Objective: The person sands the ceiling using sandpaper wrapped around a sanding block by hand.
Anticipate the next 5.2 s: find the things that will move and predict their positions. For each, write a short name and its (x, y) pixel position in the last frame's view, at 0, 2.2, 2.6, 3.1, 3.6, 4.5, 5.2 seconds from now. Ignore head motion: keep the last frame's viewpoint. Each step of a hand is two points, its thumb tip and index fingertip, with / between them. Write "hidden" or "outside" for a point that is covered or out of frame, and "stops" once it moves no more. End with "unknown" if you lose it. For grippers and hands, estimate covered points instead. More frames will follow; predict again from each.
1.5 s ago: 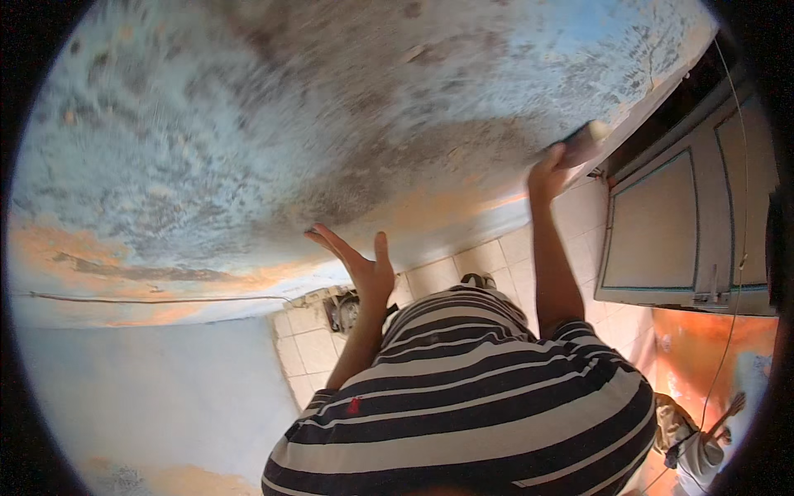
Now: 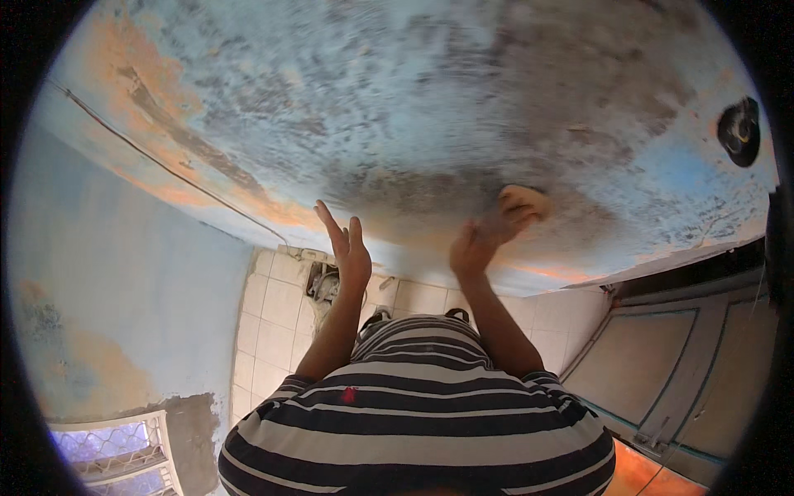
folded tan and maroon sandpaper: (517, 208) (667, 221) (641, 213) (637, 185) (585, 168) (697, 233) (706, 241)
left hand: (352, 219)/(319, 203) (477, 236)/(428, 203) (467, 241)/(413, 210) (344, 211)/(289, 194) (302, 211)/(258, 189) (393, 200)/(335, 184) (472, 223)/(412, 196)
right hand: (465, 216)/(512, 204) (639, 233)/(662, 217) (643, 229)/(668, 212) (586, 189)/(611, 165) (521, 155)/(558, 149) (664, 205)/(692, 205) (682, 215)/(710, 220)

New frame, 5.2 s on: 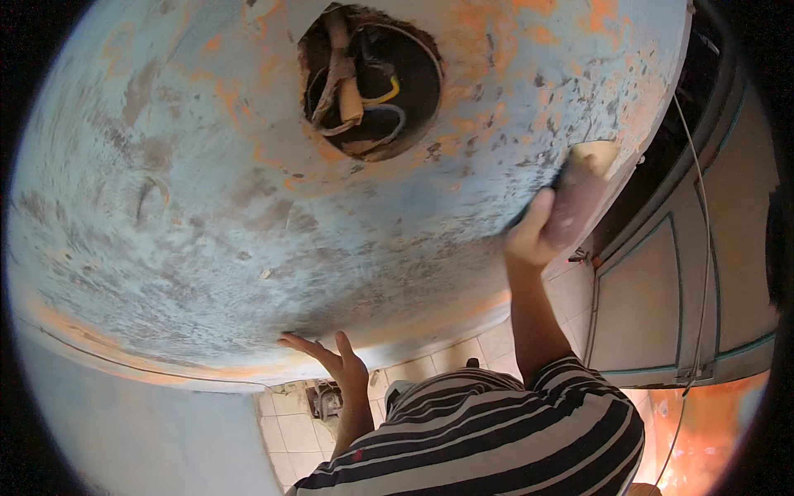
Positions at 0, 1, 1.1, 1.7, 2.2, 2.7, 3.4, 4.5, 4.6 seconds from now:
folded tan and maroon sandpaper: (579, 193) (291, 247) (210, 283) (245, 280) (468, 234) (544, 199) (332, 277) (444, 241) (419, 250)
left hand: (334, 333)/(283, 334) (212, 359)/(185, 354) (215, 362)/(186, 355) (241, 363)/(208, 353) (270, 343)/(227, 347) (324, 324)/(269, 335) (249, 350)/(207, 347) (245, 355)/(215, 353) (253, 350)/(219, 351)
right hand: (528, 193)/(569, 165) (266, 266)/(264, 222) (230, 286)/(200, 262) (248, 305)/(238, 258) (439, 252)/(457, 211) (488, 222)/(517, 171) (343, 296)/(353, 256) (386, 267)/(399, 233) (397, 272)/(404, 230)

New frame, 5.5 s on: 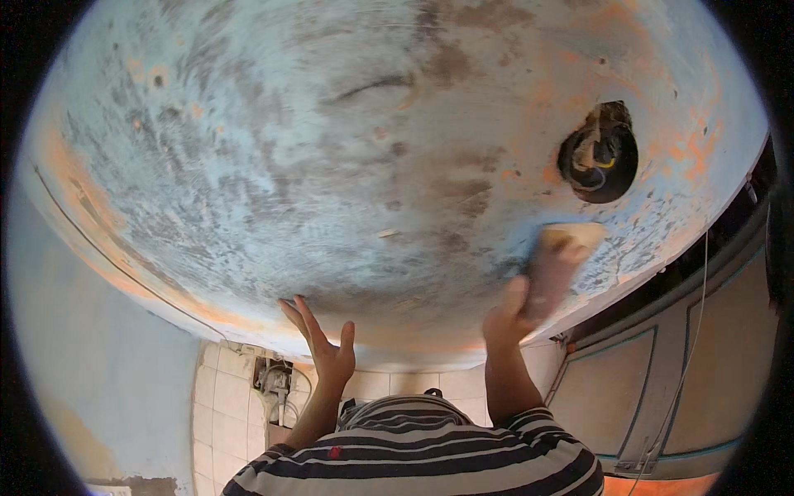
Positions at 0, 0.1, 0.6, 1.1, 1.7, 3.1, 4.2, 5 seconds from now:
folded tan and maroon sandpaper: (558, 264) (453, 261) (411, 207) (283, 234) (460, 255) (589, 269) (278, 229) (581, 250)
right hand: (512, 273)/(536, 241) (473, 278)/(487, 238) (334, 232)/(340, 193) (305, 236)/(285, 199) (429, 264)/(445, 231) (569, 288)/(576, 259) (303, 256)/(300, 207) (541, 268)/(567, 239)

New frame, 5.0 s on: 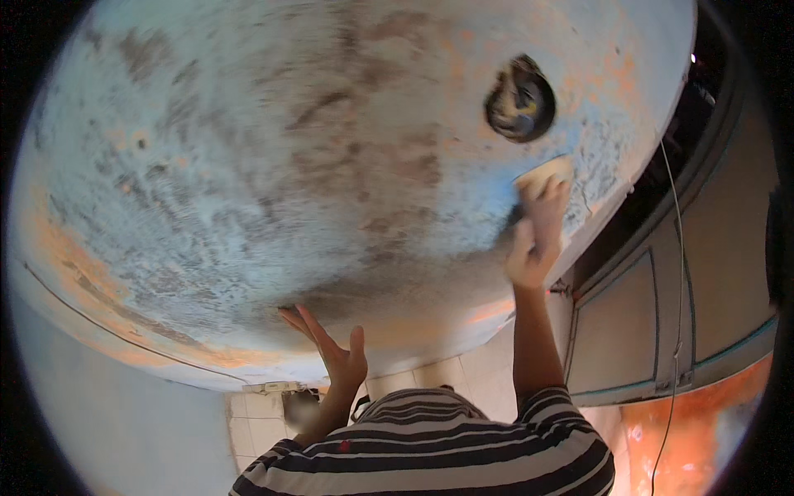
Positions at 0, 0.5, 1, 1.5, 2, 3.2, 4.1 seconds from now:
folded tan and maroon sandpaper: (543, 195) (586, 195) (471, 224) (429, 226) (323, 272) (554, 218) (530, 226)
left hand: (356, 325)/(297, 305) (396, 324)/(338, 310) (377, 330)/(317, 321) (306, 340)/(253, 321) unknown
right hand: (512, 221)/(528, 189) (549, 208)/(563, 182) (460, 247)/(478, 211) (391, 253)/(423, 214) (324, 295)/(330, 258) (512, 228)/(555, 201) (503, 245)/(523, 213)

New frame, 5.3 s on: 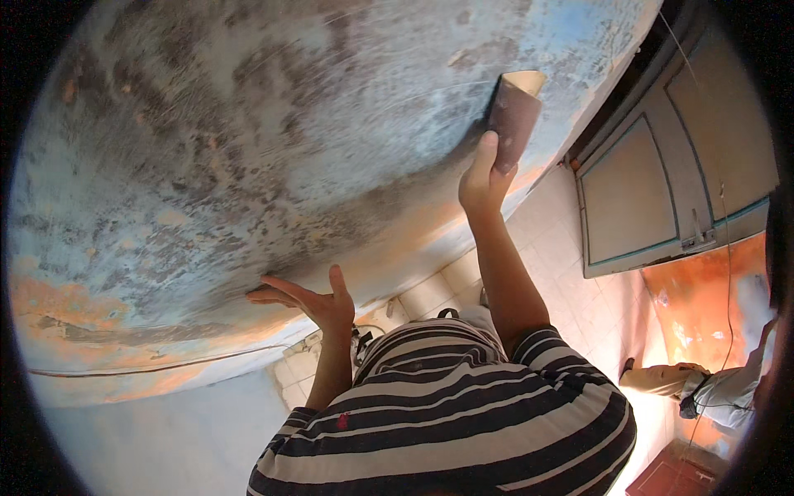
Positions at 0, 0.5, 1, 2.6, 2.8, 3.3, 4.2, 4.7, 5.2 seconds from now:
folded tan and maroon sandpaper: (515, 117) (536, 74) (601, 71) (315, 87) (247, 183) (342, 65) (545, 59) (622, 52) (552, 78)
left hand: (336, 265)/(262, 277) (400, 223)/(327, 228) (474, 207)/(413, 198) unknown
right hand: (471, 149)/(472, 119) (542, 100)/(559, 63) (580, 88)/(591, 66) (330, 142)/(292, 99) (292, 172)/(236, 162) (309, 159)/(268, 133) (556, 80)/(557, 50) (598, 65)/(600, 44) (563, 96)/(558, 69)

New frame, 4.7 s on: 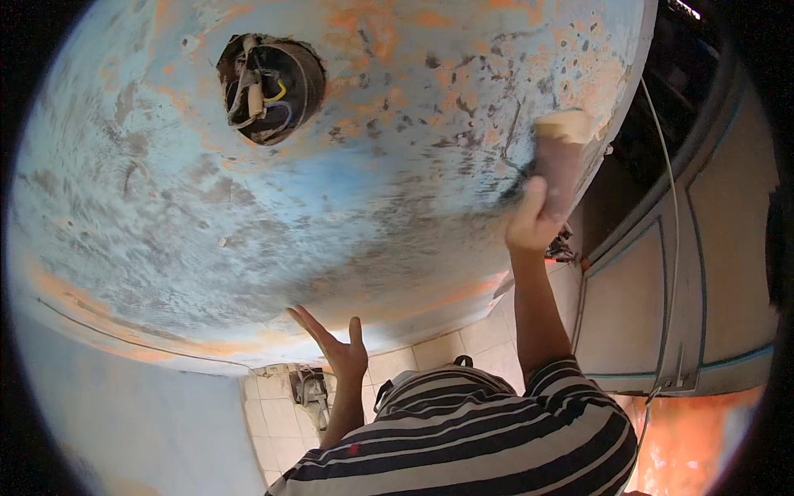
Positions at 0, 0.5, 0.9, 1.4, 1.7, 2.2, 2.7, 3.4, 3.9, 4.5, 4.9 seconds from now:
folded tan and maroon sandpaper: (560, 160) (429, 210) (292, 272) (152, 245) (141, 241) (204, 291) (346, 243) (475, 214) (339, 251) (227, 305) (235, 300)
left hand: (355, 317)/(297, 306) (357, 308)/(294, 300) (283, 328)/(228, 329) (210, 349)/(174, 351) (204, 350)/(171, 349) (214, 342)/(181, 335) (255, 335)/(210, 322) (341, 322)/(285, 308) (308, 341)/(255, 337) (223, 350)/(186, 348) (212, 347)/(181, 337)
right hand: (512, 186)/(524, 152) (447, 230)/(435, 200) (316, 290)/(288, 267) (182, 281)/(151, 268) (166, 272)/(137, 263) (226, 298)/(198, 285) (332, 278)/(321, 259) (431, 254)/(430, 229) (334, 290)/(316, 263) (242, 320)/(228, 295) (251, 315)/(241, 298)

